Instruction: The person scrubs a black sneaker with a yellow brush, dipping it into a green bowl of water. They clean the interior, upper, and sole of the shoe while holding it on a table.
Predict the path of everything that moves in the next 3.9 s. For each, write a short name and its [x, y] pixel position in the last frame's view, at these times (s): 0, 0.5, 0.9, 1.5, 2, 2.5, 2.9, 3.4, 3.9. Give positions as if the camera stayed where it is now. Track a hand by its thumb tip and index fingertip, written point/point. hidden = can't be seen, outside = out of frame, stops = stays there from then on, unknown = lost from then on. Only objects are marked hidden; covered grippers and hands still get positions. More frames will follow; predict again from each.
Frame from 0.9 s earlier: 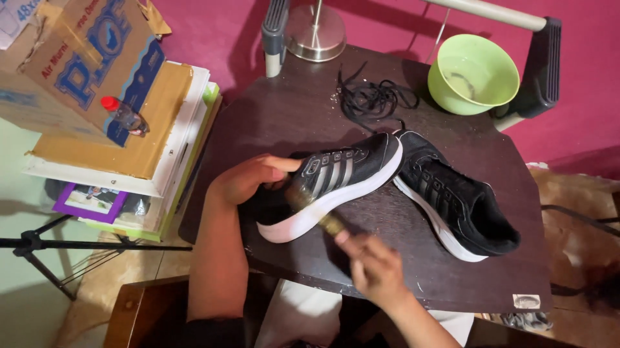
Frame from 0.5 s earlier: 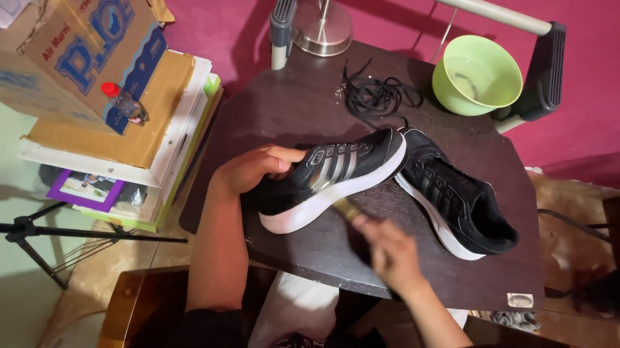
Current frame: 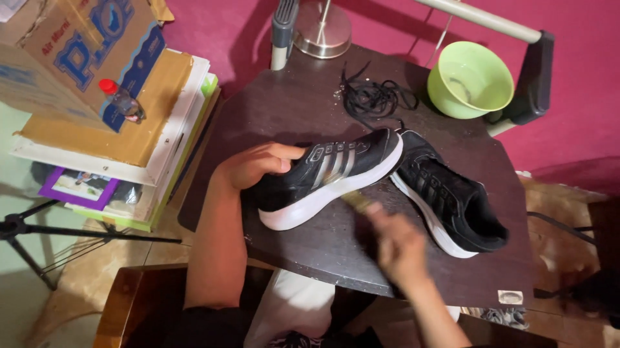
black sneaker with white sole: [325, 176] [321, 192] [328, 201] [333, 204] [330, 203] [328, 204] [324, 218] stops
yellow brush: [353, 197] [420, 202] [364, 213] [385, 196] [377, 213] [388, 191] [381, 200] [392, 204] [387, 216]
left hand: [298, 169]/[323, 150] [296, 219]/[316, 181] [302, 249]/[319, 218] [305, 257]/[326, 227] [307, 256]/[325, 228] [311, 266]/[336, 234] [311, 284]/[352, 252] [319, 281]/[353, 254] [317, 288]/[355, 257]
right hand: [383, 229]/[367, 214] [427, 246]/[431, 220] [393, 263]/[387, 233] [405, 247]/[402, 214] [403, 261]/[397, 231] [412, 245]/[407, 209] [408, 254]/[400, 214] [420, 255]/[414, 222] [415, 265]/[410, 236]

